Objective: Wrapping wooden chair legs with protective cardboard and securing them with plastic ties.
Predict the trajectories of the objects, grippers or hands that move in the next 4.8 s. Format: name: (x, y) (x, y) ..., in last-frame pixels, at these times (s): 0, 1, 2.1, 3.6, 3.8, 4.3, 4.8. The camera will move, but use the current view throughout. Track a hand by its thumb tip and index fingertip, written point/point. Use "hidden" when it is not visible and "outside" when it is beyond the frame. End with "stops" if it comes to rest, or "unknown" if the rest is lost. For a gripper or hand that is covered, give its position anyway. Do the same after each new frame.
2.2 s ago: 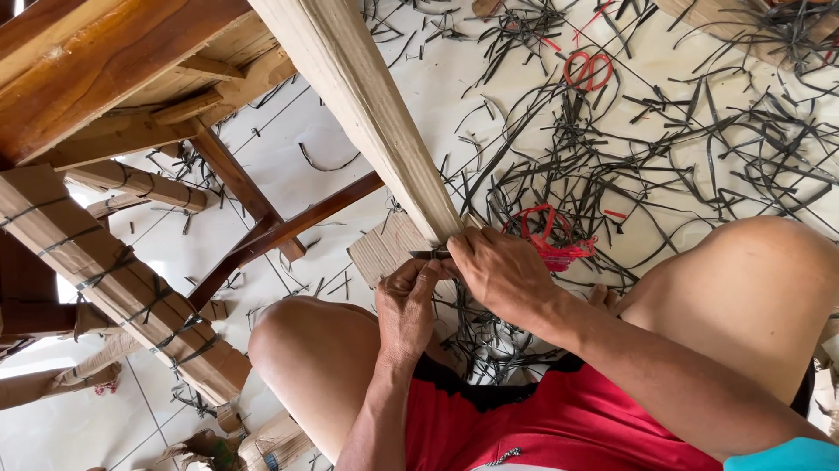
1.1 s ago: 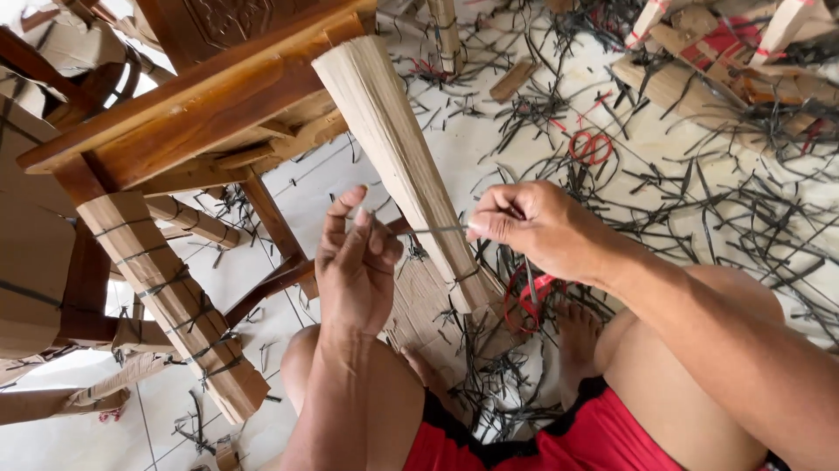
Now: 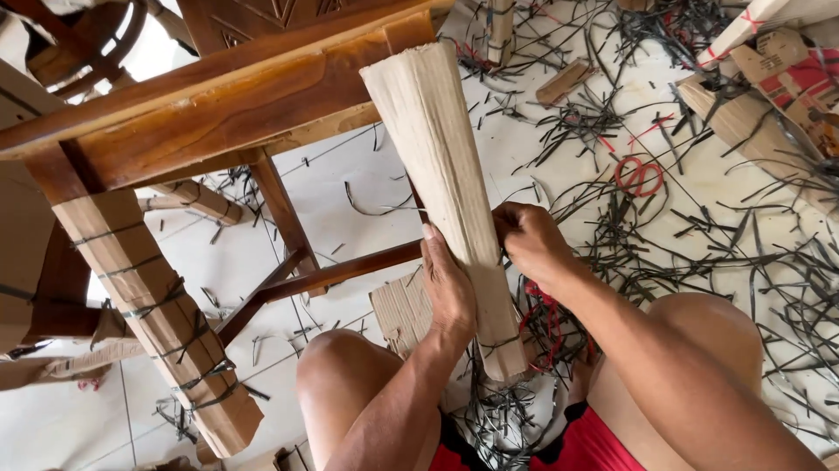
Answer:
small knife with red-wrapped handle: (511, 222) (534, 211) (498, 255) (526, 236) (511, 228) (491, 229) (505, 220)
black plastic tie strip: (496, 225) (494, 214) (474, 235) (485, 235) (483, 236) (478, 236) (484, 224)
left hand: (433, 222)/(452, 221) (451, 232)/(451, 232) (473, 233)/(487, 232) (477, 232)/(479, 240) stops
right hand: (495, 229)/(483, 229) (500, 218)/(497, 206) (497, 242)/(488, 233) (500, 239)/(503, 253) (491, 242)/(497, 250) (491, 238)/(502, 221) (487, 227)/(502, 214)

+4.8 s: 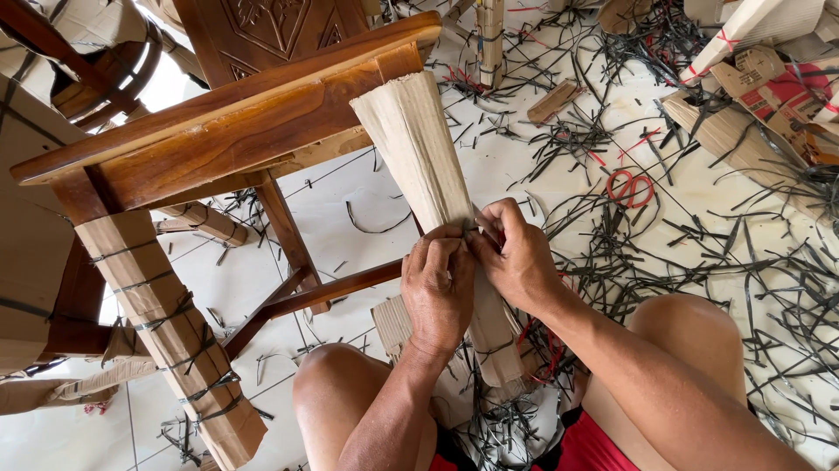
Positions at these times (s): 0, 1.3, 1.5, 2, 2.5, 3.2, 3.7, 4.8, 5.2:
small knife with red-wrapped handle: (488, 229) (507, 236) (491, 231) (502, 232) (476, 235) (491, 235) (494, 239) (439, 267) (439, 268)
black plastic tie strip: (467, 233) (468, 238) (463, 242) (460, 235) (452, 241) (442, 229) (443, 235) (425, 246) (425, 246)
left hand: (458, 244)/(462, 252) (456, 248)/(459, 257) (456, 245)/(458, 250) (453, 245)/(432, 240) (455, 242)/(440, 235) (430, 240)/(433, 250) (432, 241)/(434, 248) (447, 248)/(448, 259) (450, 247)/(447, 263)
right hand: (471, 236)/(484, 224) (481, 239)/(475, 224) (479, 241)/(474, 233) (479, 230)/(484, 240) (465, 240)/(474, 247) (463, 234)/(463, 222) (468, 241)/(467, 234) (442, 244)/(427, 248) (444, 247)/(428, 250)

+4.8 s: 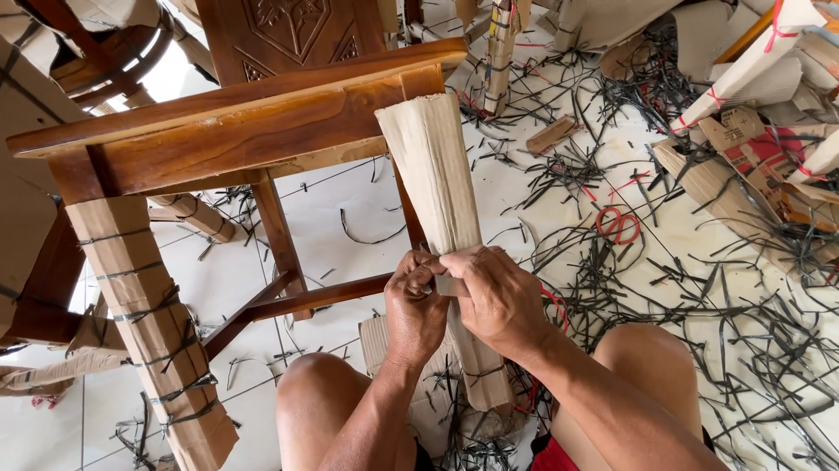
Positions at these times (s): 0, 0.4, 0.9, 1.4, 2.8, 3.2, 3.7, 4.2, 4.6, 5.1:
small knife with red-wrapped handle: (452, 287) (452, 287) (475, 272) (495, 257) (479, 266) (493, 256) (492, 247) (475, 258) (458, 265) (489, 243)
black plastic tie strip: (438, 263) (438, 263) (447, 259) (460, 261) (457, 267) (461, 257) (456, 260) (454, 258) (443, 259) (458, 255)
left hand: (458, 268)/(458, 278) (461, 267)/(457, 282) (458, 268)/(459, 275) (457, 272)/(464, 267) (455, 276)/(456, 282) (444, 265)/(453, 267) (450, 267)/(459, 263) (443, 264)/(449, 267) (438, 258)/(445, 262) (435, 253)/(445, 260)
right hand: (457, 263)/(442, 266) (458, 266)/(444, 268) (462, 262)/(452, 252) (471, 261)/(470, 255) (470, 267)/(480, 276) (478, 257)/(473, 253) (468, 252)/(466, 255) (472, 253)/(478, 264) (455, 272)/(463, 284) (476, 249)/(486, 261)

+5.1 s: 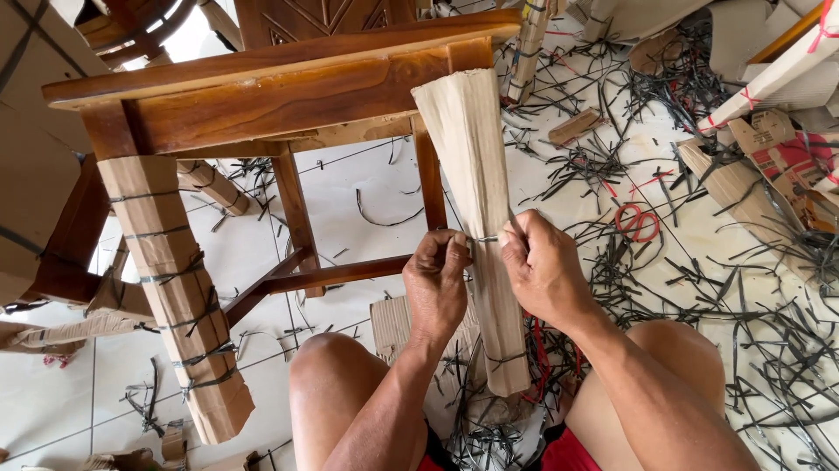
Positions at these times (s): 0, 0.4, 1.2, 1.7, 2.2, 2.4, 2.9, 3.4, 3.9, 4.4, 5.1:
small knife with red-wrapped handle: (516, 229) (515, 231) (509, 237) (510, 243) (504, 262) (527, 246) (516, 234) (495, 236) (494, 235) (489, 243) (498, 246)
left hand: (460, 236)/(469, 244) (465, 236)/(471, 248) (478, 241)/(473, 243) (479, 253)/(483, 242) (476, 255)/(485, 245) (477, 254)/(485, 246) (481, 259)/(493, 259) (478, 258)/(487, 255) (474, 252)/(475, 248) (466, 249)/(463, 246) (471, 242)/(451, 229)
right hand: (503, 234)/(512, 247) (502, 233)/(509, 245) (495, 239)/(502, 251) (494, 241)/(500, 250) (501, 249)/(493, 250) (505, 239)/(499, 240) (491, 240)/(488, 236) (496, 242)/(502, 244) (498, 246)/(503, 246) (499, 256)/(503, 257) (493, 245)/(493, 256)

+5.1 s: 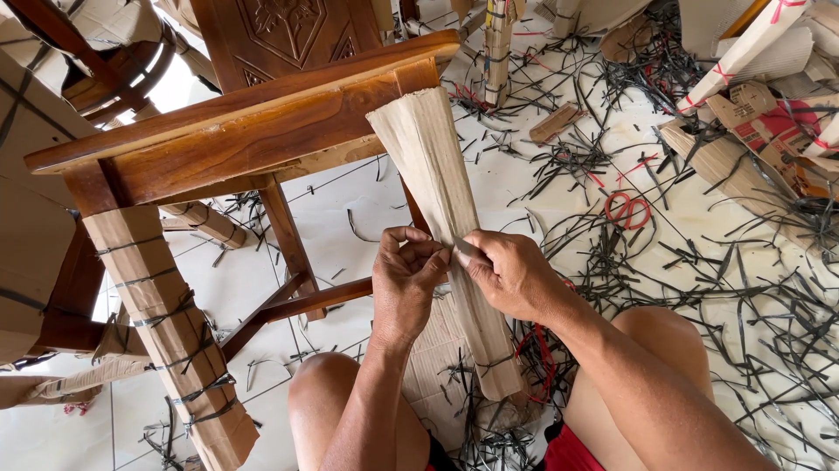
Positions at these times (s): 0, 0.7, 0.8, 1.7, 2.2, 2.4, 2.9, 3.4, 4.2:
small knife with red-wrapped handle: (471, 253) (468, 246) (467, 246) (460, 265) (458, 276) (463, 270) (461, 277) (461, 283) (466, 296)
left hand: (446, 251)/(425, 240) (445, 259)/(427, 242) (445, 259)/(428, 242) (427, 249)/(425, 242) (434, 246)/(448, 251) (443, 249)/(450, 252) (435, 246)/(452, 263) (434, 252)/(451, 259) (443, 251)/(453, 260)

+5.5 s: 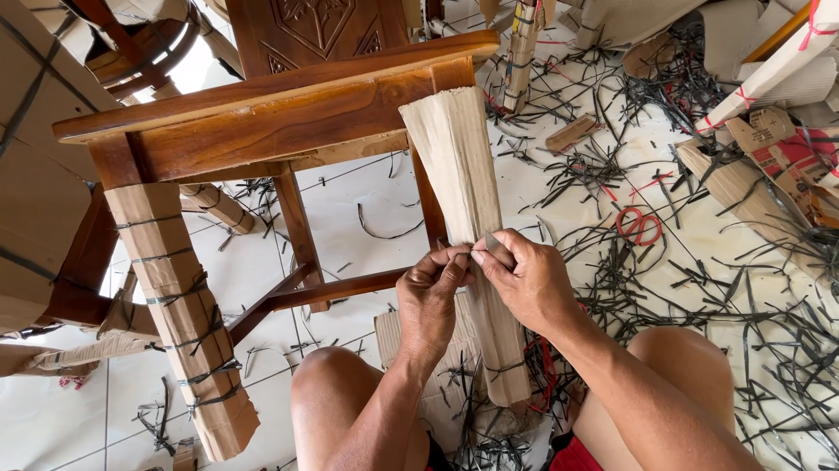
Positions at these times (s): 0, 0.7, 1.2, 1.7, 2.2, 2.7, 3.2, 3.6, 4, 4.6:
small knife with red-wrapped handle: (499, 251) (477, 271) (489, 255) (513, 244) (493, 260) (502, 253) (489, 244) (512, 241) (509, 243) (502, 256)
right hand: (481, 257)/(480, 246) (482, 262)/(479, 255) (489, 257)/(492, 251) (495, 245)/(496, 247) (478, 255)/(474, 242) (481, 254)/(476, 246) (492, 242)/(497, 249) (491, 246)/(498, 259) (487, 247)/(491, 260) (480, 253)/(490, 259)

